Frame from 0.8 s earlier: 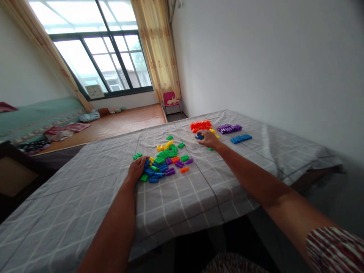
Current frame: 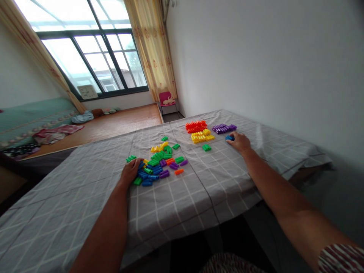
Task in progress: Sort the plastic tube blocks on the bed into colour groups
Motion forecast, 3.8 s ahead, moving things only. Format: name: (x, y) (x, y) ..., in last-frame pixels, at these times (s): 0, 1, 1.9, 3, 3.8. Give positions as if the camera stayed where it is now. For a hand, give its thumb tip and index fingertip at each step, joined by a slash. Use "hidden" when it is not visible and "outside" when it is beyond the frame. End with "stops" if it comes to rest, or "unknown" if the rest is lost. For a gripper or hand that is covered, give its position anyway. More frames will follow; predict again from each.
blue tube block: hidden (153, 178) (168, 153) (230, 129) (233, 129)
right hand: (228, 140)/(231, 136) (153, 184)/(146, 179) (165, 155)/(162, 152) (232, 133)/(226, 127) (238, 133)/(230, 131)

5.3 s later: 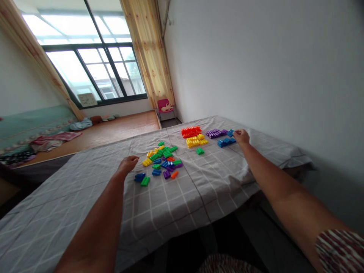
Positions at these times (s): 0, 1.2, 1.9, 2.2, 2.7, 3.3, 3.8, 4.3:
blue tube block: (166, 165) (170, 166) (177, 151) (221, 141) (235, 137) hidden hidden hidden
blue tube block: hidden hidden (171, 166) (171, 166) (171, 166) (171, 166) (171, 165) (198, 143)
right hand: (233, 132)/(236, 132) (167, 166)/(166, 160) (176, 152)/(175, 148) (221, 143)/(222, 140) (236, 138)/(234, 135) (222, 136)/(218, 133) (173, 168)/(169, 164) (197, 147)/(195, 143)

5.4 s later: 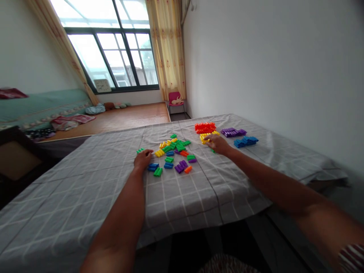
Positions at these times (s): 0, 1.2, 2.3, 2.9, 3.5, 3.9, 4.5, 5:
green tube block: (187, 143) (187, 143) (187, 143) (175, 146) (204, 135) (224, 147) stops
right hand: (207, 142)/(204, 140) (222, 151)/(214, 145) (183, 149)/(180, 143) (172, 150)/(170, 146) (204, 140)/(202, 134) (225, 150)/(221, 145) (195, 144)/(191, 143) (165, 152)/(162, 151)

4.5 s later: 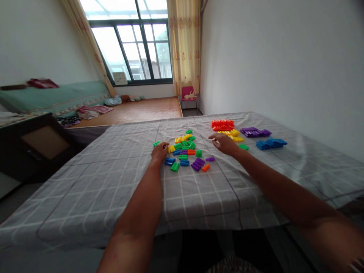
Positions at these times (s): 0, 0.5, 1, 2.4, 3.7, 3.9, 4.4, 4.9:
green tube block: (178, 146) (179, 146) (209, 132) hidden hidden hidden hidden hidden
green tube block: (199, 153) (199, 153) (199, 153) (199, 153) (199, 153) (199, 153) (242, 142) hidden
left hand: (166, 147)/(169, 145) (166, 146)/(169, 145) (165, 146)/(168, 144) (149, 144)/(149, 140) (159, 144)/(161, 141) stops
right hand: (214, 142)/(209, 140) (182, 147)/(178, 145) (209, 134)/(212, 132) unknown

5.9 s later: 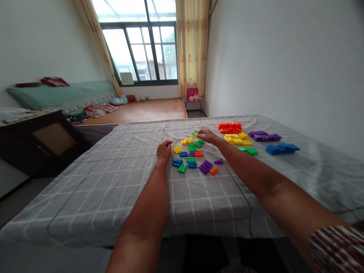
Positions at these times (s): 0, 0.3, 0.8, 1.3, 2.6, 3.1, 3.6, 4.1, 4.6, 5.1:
yellow tube block: (197, 135) (221, 129) (243, 136) (244, 136) hidden hidden hidden hidden hidden hidden
yellow tube block: (189, 141) (189, 141) (189, 141) (189, 141) (189, 141) (189, 141) (203, 136) (246, 136) (247, 138) hidden
right hand: (197, 137)/(197, 136) (218, 130)/(221, 129) (241, 138)/(246, 140) (247, 137)/(247, 138) (219, 129)/(218, 130) (186, 141)/(187, 138) (201, 133)/(204, 131) (248, 137)/(254, 136) unknown

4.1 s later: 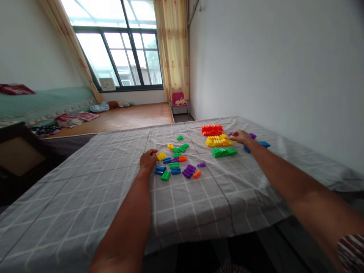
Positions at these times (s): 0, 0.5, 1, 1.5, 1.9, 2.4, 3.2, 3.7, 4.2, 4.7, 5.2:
yellow tube block: (171, 146) (171, 146) (171, 146) (169, 148) (202, 133) hidden hidden hidden hidden hidden hidden
yellow tube block: (161, 156) (161, 156) (161, 156) (161, 156) (161, 156) (161, 156) (160, 156) (194, 135) (222, 138) (226, 137) (226, 137)

